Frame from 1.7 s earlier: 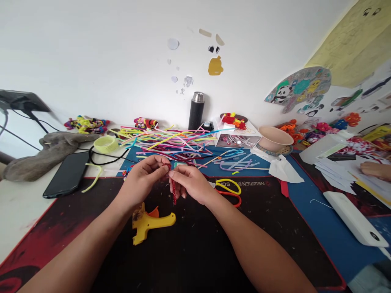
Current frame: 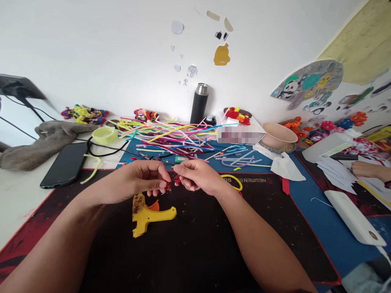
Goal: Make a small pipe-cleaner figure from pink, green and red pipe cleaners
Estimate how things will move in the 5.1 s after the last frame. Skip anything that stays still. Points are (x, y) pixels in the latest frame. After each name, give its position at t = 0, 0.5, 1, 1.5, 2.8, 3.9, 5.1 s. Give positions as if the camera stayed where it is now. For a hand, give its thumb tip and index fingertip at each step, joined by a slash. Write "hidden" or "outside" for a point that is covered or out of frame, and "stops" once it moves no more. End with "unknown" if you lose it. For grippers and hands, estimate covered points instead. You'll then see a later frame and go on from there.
small red pipe-cleaner figure piece: (169, 185) (170, 169) (169, 163) (169, 174) (172, 164) (170, 164) (171, 161)
left hand: (170, 188)/(169, 186) (172, 170)/(166, 169) (172, 160)/(166, 161) (170, 172)/(165, 173) (175, 163)/(169, 163) (174, 171)/(173, 163) (177, 164)/(176, 163)
right hand: (171, 165)/(183, 178) (169, 168)/(174, 176) (164, 169)/(167, 180) (164, 176)/(176, 180) (167, 166)/(170, 177) (168, 166)/(170, 173) (173, 159)/(171, 175)

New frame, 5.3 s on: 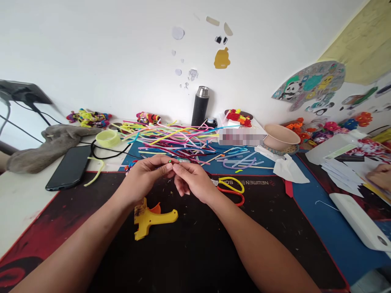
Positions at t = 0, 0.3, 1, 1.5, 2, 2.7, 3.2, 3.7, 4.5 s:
small red pipe-cleaner figure piece: (172, 164) (168, 163) (172, 169) (172, 164) (172, 168) (173, 170) (177, 171) (180, 170) hidden
left hand: (177, 166)/(176, 167) (169, 159)/(173, 157) (177, 163)/(169, 159) (175, 165)/(174, 163) (177, 168)/(170, 169) (175, 173)/(171, 177) (181, 173)/(173, 172) (178, 171)/(180, 170) (176, 175)/(188, 171)
right hand: (172, 164)/(171, 178) (176, 158)/(175, 169) (173, 166)/(175, 171) (176, 164)/(178, 164) (173, 169)/(173, 167) (174, 168)/(176, 172) (177, 163)/(179, 167) (179, 162)/(181, 163) (182, 168)/(182, 165)

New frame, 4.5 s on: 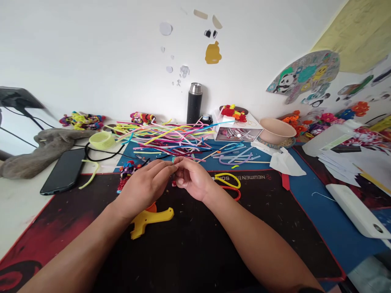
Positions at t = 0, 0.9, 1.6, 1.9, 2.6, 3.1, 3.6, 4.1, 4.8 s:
small red pipe-cleaner figure piece: hidden (168, 160) (171, 164) (170, 162) (166, 161) (166, 162) (163, 158) (159, 154) (114, 134)
left hand: (170, 173)/(181, 169) (171, 162)/(166, 160) (170, 166)/(171, 163) (172, 169)/(172, 158) (170, 166)/(169, 159) (169, 161)/(167, 161) (165, 157)/(162, 158) (160, 156)/(159, 154) (116, 136)/(111, 135)
right hand: (175, 166)/(176, 163) (178, 150)/(174, 157) (170, 161)/(176, 165) (171, 159)/(178, 164) (170, 159)/(173, 165) (168, 160)/(172, 165) (173, 155)/(174, 160) (171, 157)/(177, 162) (216, 131)/(223, 146)

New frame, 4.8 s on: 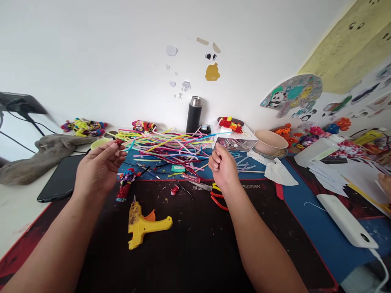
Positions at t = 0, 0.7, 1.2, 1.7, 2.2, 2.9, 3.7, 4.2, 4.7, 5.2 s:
small red pipe-cleaner figure piece: (119, 142) (122, 145) (125, 145) (129, 146) (130, 147) (133, 150) (133, 150) (129, 146) (130, 148) (134, 149)
left hand: (120, 144)/(115, 143) (122, 145)/(119, 145) (124, 145)/(123, 146) (128, 146)/(129, 148) (130, 146)/(129, 148) (132, 149)/(131, 149) (132, 148)/(133, 152) (125, 143)/(127, 148) (127, 143)/(130, 148) (132, 145)/(135, 150)
right hand: (215, 142)/(221, 156) (161, 178)/(160, 182) (170, 167)/(167, 164) (179, 142)/(177, 138) (181, 142)/(179, 144) (180, 136)/(182, 131) (175, 159)/(174, 159) (173, 155)/(171, 154) (176, 153)/(176, 156) (172, 156)/(173, 160)

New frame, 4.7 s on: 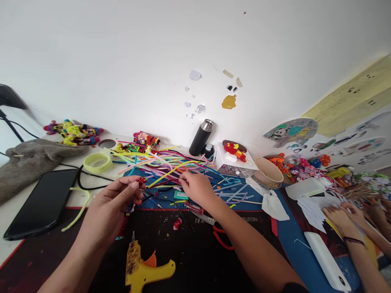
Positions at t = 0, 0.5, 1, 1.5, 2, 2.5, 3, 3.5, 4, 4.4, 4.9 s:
small red pipe-cleaner figure piece: (142, 183) (145, 183) (158, 192) (154, 190) (153, 189) (168, 208) (159, 197) (156, 193) (157, 194) (158, 195) (160, 195)
dark red pipe cleaner: (174, 176) (174, 181) (172, 188) (170, 193) (166, 202) (179, 210) (175, 200) (210, 180) (192, 195) hidden hidden
left hand: (141, 181)/(139, 180) (146, 182)/(144, 181) (159, 194)/(158, 188) (155, 189)/(154, 185) (153, 187)/(154, 185) (168, 204)/(168, 203) (159, 198)/(161, 190) (154, 192)/(155, 187) (156, 193)/(156, 187) (159, 195)/(157, 189) (160, 195)/(158, 190)
right hand: (182, 180)/(181, 181) (181, 187)/(181, 191) (178, 193)/(177, 195) (175, 196)/(172, 197) (172, 204)/(168, 205) (168, 208)/(165, 205) (174, 203)/(177, 211) (196, 168)/(197, 172) (181, 178)/(183, 178) (198, 178)/(197, 176) (193, 190)/(195, 189)

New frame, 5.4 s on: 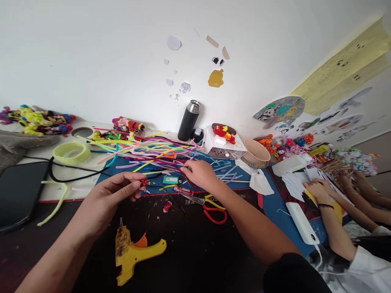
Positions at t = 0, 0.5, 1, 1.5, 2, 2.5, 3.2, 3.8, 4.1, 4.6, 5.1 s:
small red pipe-cleaner figure piece: (144, 183) (145, 184) (146, 184) (148, 186) (149, 186) (148, 185) (151, 187) (152, 188) (152, 187) (135, 176) (138, 180)
left hand: (143, 181)/(144, 177) (144, 182)/(144, 179) (145, 183)/(145, 181) (145, 185)/(145, 181) (146, 185)/(146, 181) (146, 184)/(147, 180) (153, 186)/(150, 182) (153, 187)/(151, 183) (152, 186)/(150, 183) (135, 178)/(133, 170) (137, 181)/(138, 175)
right hand: (183, 167)/(185, 169) (183, 164)/(183, 167) (182, 171)/(184, 172) (183, 173)/(184, 175) (185, 167)/(185, 168) (183, 175)/(184, 177) (203, 166)/(200, 170) (232, 156)/(232, 163) (231, 159)/(227, 165) (188, 171)/(187, 168) (180, 169)/(179, 161)

